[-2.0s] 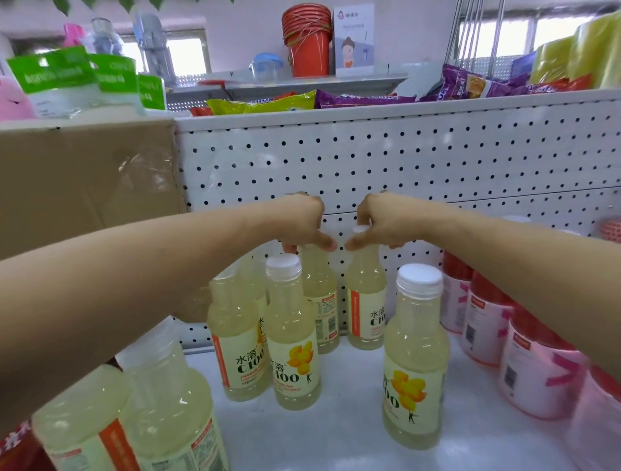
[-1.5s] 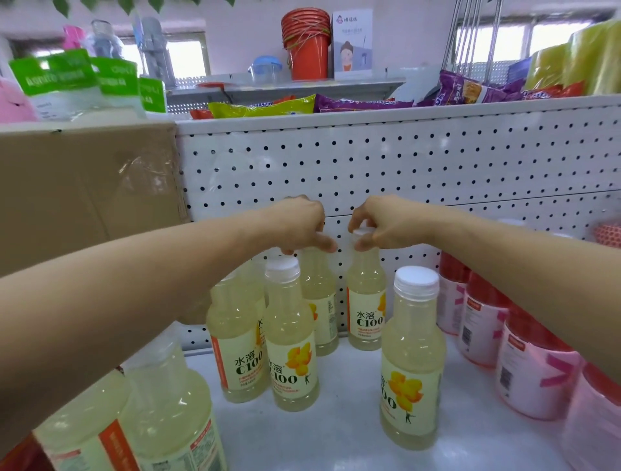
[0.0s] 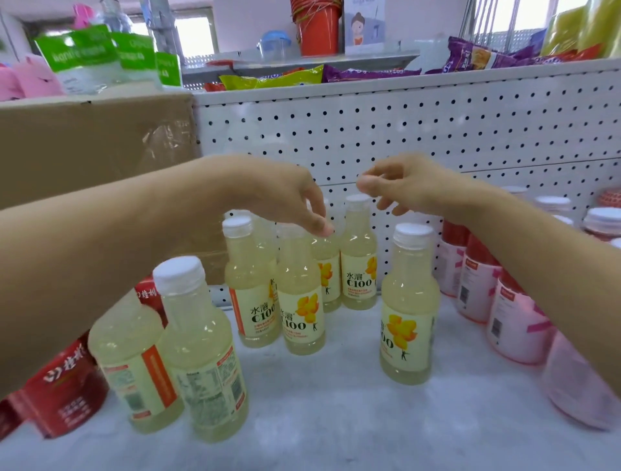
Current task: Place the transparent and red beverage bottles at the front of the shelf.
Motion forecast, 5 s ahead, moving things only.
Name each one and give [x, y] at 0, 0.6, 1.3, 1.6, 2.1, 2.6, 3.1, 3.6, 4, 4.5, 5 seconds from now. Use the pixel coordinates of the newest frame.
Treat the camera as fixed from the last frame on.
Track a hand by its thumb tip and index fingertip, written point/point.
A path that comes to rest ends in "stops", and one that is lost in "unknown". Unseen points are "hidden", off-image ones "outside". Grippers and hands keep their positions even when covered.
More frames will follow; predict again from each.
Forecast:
pale yellow C100 bottle: [301, 291] [303, 291] [317, 278] [319, 273] [325, 271] [326, 270] [310, 293] stops
pale yellow C100 bottle: [408, 309] [407, 302] [381, 277] [372, 272] [369, 270] [369, 269] [362, 264] stops
pale yellow C100 bottle: [134, 359] [134, 359] [134, 359] [134, 359] [134, 359] [134, 359] [134, 359] [134, 345] [168, 363] [240, 354] [322, 320]
pale yellow C100 bottle: [202, 354] [202, 354] [202, 354] [202, 354] [202, 354] [202, 354] [202, 354] [207, 351] [284, 348] [351, 340] [400, 309]
left hand: [338, 228]/[327, 218] [326, 226]/[302, 209] [340, 325]/[312, 282] [342, 320]/[320, 285] [351, 317]/[317, 281] [353, 318]/[319, 282] [313, 393]/[309, 348] [158, 390]/[141, 333] [186, 458]/[181, 369] [297, 418]/[268, 357] [344, 383]/[319, 329]
right hand: [356, 179]/[357, 187] [368, 324]/[400, 286] [362, 328]/[387, 290] [358, 315]/[380, 285] [355, 313]/[375, 282] [361, 315]/[374, 284] [323, 308]/[327, 285] [189, 396]/[207, 334] [263, 418]/[289, 347] [312, 397]/[333, 342] [384, 380]/[397, 325]

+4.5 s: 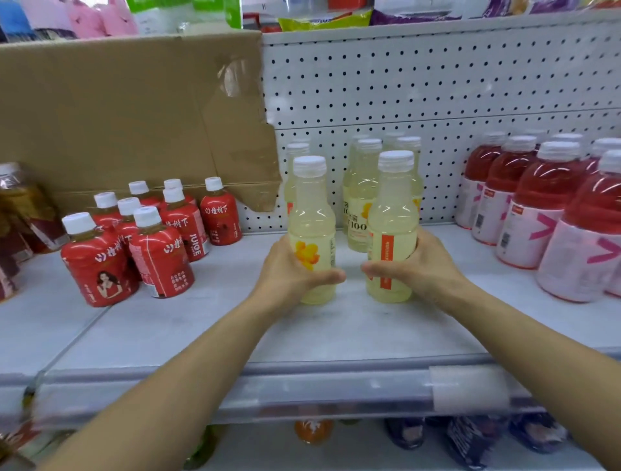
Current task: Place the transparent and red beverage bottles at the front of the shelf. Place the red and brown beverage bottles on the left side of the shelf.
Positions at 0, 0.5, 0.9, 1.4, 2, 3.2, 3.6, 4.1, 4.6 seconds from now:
pale yellow C100 bottle: [311, 233] [368, 222] [371, 216] [375, 213] [381, 210] [375, 173] stops
pale yellow C100 bottle: [392, 230] [426, 219] [425, 215] [423, 213] [417, 209] [419, 182] stops
pale yellow C100 bottle: [294, 180] [294, 180] [294, 180] [294, 180] [294, 180] [266, 208] [263, 208] [279, 232] [388, 233]
pale yellow C100 bottle: [317, 152] [317, 152] [317, 152] [317, 152] [317, 152] [301, 190] [303, 190] [350, 239] [437, 234]
left hand: [352, 279]/[324, 248] [378, 275]/[359, 237] [385, 264]/[357, 230] [386, 265]/[362, 231] [389, 259]/[369, 227] [282, 223]/[262, 199] [286, 234]/[265, 207] [294, 273]/[290, 231] [407, 292]/[384, 245]
right hand: [361, 270]/[375, 237] [411, 272]/[423, 235] [403, 260]/[425, 228] [402, 257]/[422, 230] [397, 255]/[415, 228] [297, 172]/[321, 159] [285, 198]/[312, 181] [323, 253]/[357, 212] [411, 290]/[433, 232]

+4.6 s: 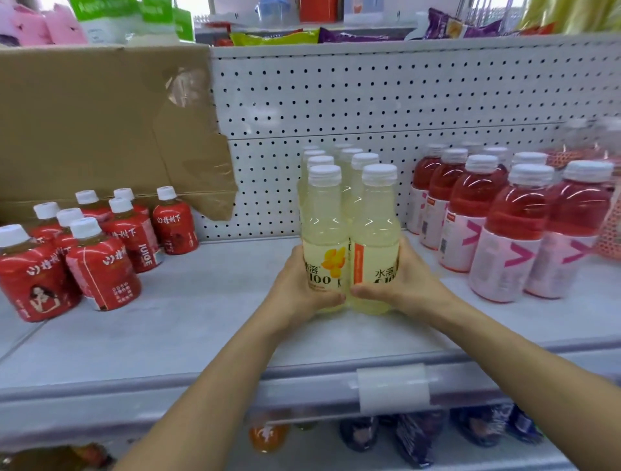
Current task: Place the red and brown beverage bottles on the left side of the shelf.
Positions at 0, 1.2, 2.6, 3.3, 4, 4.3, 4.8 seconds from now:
small red juice bottle: [34, 277] [34, 277] outside outside stops
small red juice bottle: [102, 267] [102, 267] [98, 267] [210, 227] [212, 221] [200, 220] [184, 199]
small red juice bottle: [174, 222] [174, 222] [174, 222] [165, 222] [176, 224] [172, 224] [117, 219]
left hand: [347, 297]/[327, 252] [352, 293]/[325, 256] [25, 240]/[36, 223] [148, 184]/[158, 173] [170, 198]/[180, 183] [167, 198]/[178, 184] [107, 199]/[111, 205]
right hand: [348, 295]/[373, 239] [347, 288]/[380, 246] [76, 233]/[90, 218] [198, 203]/[206, 191] [199, 194]/[213, 192] [186, 195]/[200, 191] [114, 196]/[125, 184]

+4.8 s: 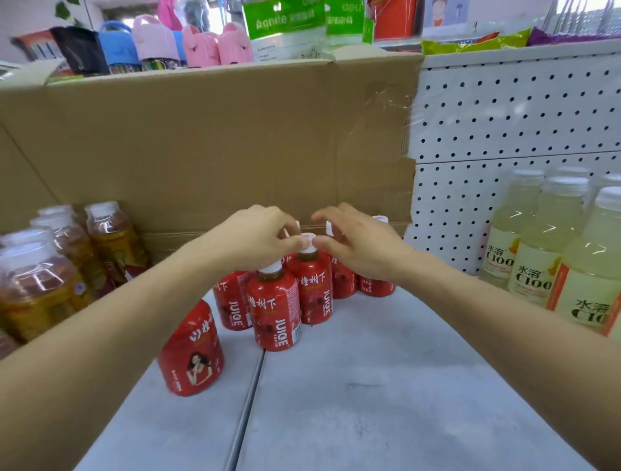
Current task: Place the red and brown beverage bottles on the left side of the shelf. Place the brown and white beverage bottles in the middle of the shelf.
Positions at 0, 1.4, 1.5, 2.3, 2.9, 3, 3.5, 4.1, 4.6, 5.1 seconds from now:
small red juice bottle: [274, 306] [342, 291] [342, 291] [338, 273] stops
small red juice bottle: [311, 283] [390, 287] [390, 287] [388, 274] stops
small red juice bottle: [252, 238] [252, 238] [252, 238] [262, 263] [247, 198] [252, 195] [341, 330] [360, 335] [352, 318] [347, 308]
small red juice bottle: [293, 241] [293, 241] [293, 241] [291, 264] [303, 204] [316, 201] [418, 326] [422, 331] [415, 318] [410, 301]
left hand: [311, 239]/[302, 244] [358, 247]/[353, 240] [358, 247]/[353, 239] [256, 239]/[264, 223] [254, 150]/[244, 151] [260, 139]/[251, 143] [352, 274]/[332, 276] [391, 377]/[354, 290] [382, 351]/[341, 275] [226, 324]/[159, 278]
right hand: [313, 234]/[313, 218] [383, 251]/[387, 244] [382, 251]/[386, 244] [287, 233]/[289, 231] [300, 169]/[302, 158] [316, 158]/[318, 151] [406, 274]/[406, 265] [394, 358]/[416, 290] [398, 345]/[411, 281] [249, 306]/[253, 251]

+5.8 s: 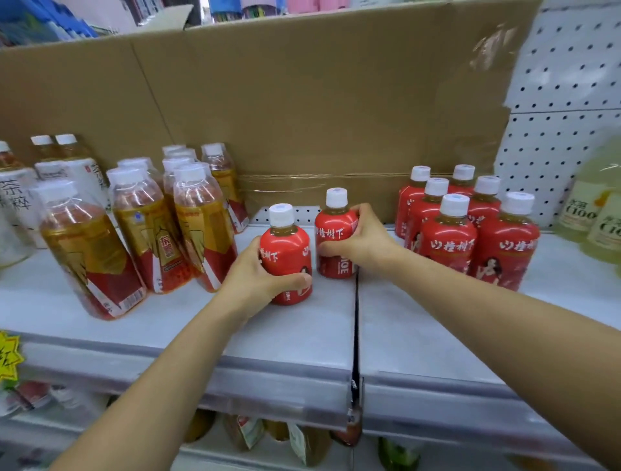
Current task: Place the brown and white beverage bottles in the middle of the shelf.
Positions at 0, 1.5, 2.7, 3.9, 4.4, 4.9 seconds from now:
small red juice bottle: [285, 258] [452, 278] [470, 288] stops
small red juice bottle: [336, 236] [534, 280] hidden hidden hidden hidden
gold and red energy drink bottle: [206, 228] [206, 228] [206, 228] [286, 189] [286, 190] [284, 149]
gold and red energy drink bottle: [225, 187] [225, 187] [225, 187] [233, 189] [254, 191] [246, 147]
left hand: [313, 282]/[284, 238] [498, 325]/[443, 258] [184, 232]/[189, 218] [237, 155]/[243, 146] [260, 154]/[260, 140] [182, 169]/[192, 149]
right hand: [317, 249]/[343, 216] [516, 320]/[541, 267] [202, 228]/[233, 176] [281, 185]/[289, 159] [281, 183]/[294, 160] [179, 169]/[203, 145]

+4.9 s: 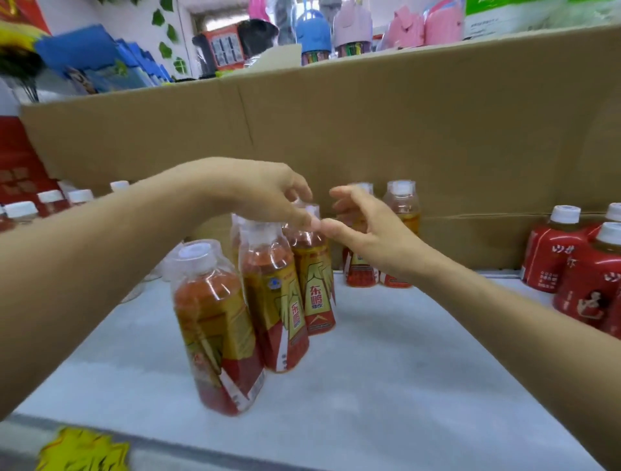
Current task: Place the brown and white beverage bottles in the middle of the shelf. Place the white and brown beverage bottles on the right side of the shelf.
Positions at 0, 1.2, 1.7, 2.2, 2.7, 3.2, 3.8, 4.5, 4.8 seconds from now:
gold and red energy drink bottle: [218, 330] [218, 330] [218, 330] [223, 328] [412, 290] [417, 282] [411, 283] stops
gold and red energy drink bottle: [274, 296] [359, 255] stops
gold and red energy drink bottle: [312, 272] [405, 254] [402, 210] stops
gold and red energy drink bottle: [263, 285] [263, 285] [263, 285] [263, 285] [266, 277] [352, 281] stops
gold and red energy drink bottle: [292, 255] [292, 255] [292, 255] [292, 255] [292, 255] [292, 255] [292, 255] [294, 249] [268, 267]
gold and red energy drink bottle: [265, 197] [265, 197] [265, 197] [265, 197] [265, 197] [265, 197] [265, 197] [273, 236] [241, 252]
left hand: [323, 221]/[315, 195] [364, 212]/[378, 189] [350, 190]/[351, 163] [206, 256]/[200, 245] [285, 320]/[267, 280] [364, 334]/[344, 287] [278, 272]/[274, 261] [280, 260]/[271, 236] [248, 277]/[242, 250]
right hand: [318, 222]/[329, 190] [394, 231]/[406, 204] [371, 238]/[386, 194] [187, 370]/[235, 313] [397, 332]/[411, 283] [412, 332]/[417, 289] [398, 232]/[419, 192] [269, 271]/[312, 250] [242, 293]/[281, 266]

